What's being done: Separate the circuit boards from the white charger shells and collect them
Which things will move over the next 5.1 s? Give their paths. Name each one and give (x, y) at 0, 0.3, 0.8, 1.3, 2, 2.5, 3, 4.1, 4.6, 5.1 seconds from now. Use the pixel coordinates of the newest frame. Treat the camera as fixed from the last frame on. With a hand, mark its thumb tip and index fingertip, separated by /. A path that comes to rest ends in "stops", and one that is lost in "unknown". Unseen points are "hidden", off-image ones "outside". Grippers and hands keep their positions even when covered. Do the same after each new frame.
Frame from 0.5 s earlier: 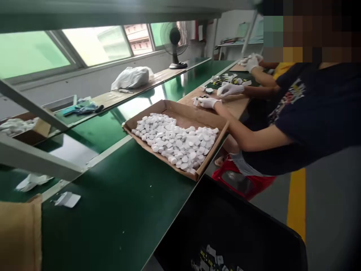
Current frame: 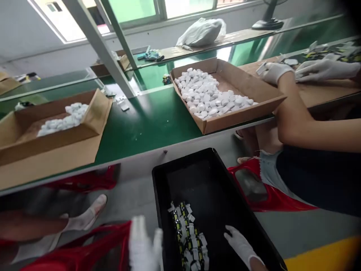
black liner sheet: (206, 230) (206, 230) (206, 230) (206, 230) (206, 230) (203, 226) (203, 217) (204, 215) (204, 214) (207, 213)
circuit board panel with white tabs: (183, 218) (183, 218) (183, 218) (183, 218) (188, 210) (191, 213) stops
circuit board panel with white tabs: (193, 251) (193, 251) (197, 259) (204, 249) (211, 233) (211, 233) (211, 233) (211, 233) (211, 233) hidden
left hand: (161, 239)/(149, 227) outside/(163, 267) outside/(163, 266) outside/(167, 264) outside/(166, 268) (188, 241)/(185, 237) (194, 233)/(186, 223) (207, 269)/(200, 240) (222, 261)/(197, 242) (204, 261)/(197, 257)
right hand: (225, 239)/(223, 234) (235, 257)/(229, 251) (189, 270)/(182, 257) (203, 249)/(201, 247) (187, 232)/(182, 228) (215, 201)/(217, 197) (221, 200)/(224, 200) (225, 206)/(226, 202) (222, 206)/(223, 204) unknown

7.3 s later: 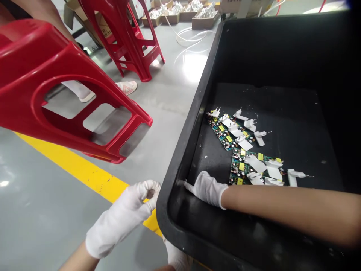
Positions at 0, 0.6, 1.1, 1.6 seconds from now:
left hand: (158, 195)/(152, 201) (165, 180)/(166, 190) (167, 178)/(168, 188) (166, 184)/(166, 191)
right hand: (200, 186)/(184, 183) (199, 194)/(187, 171) (209, 196)/(187, 180) (201, 185)/(189, 186)

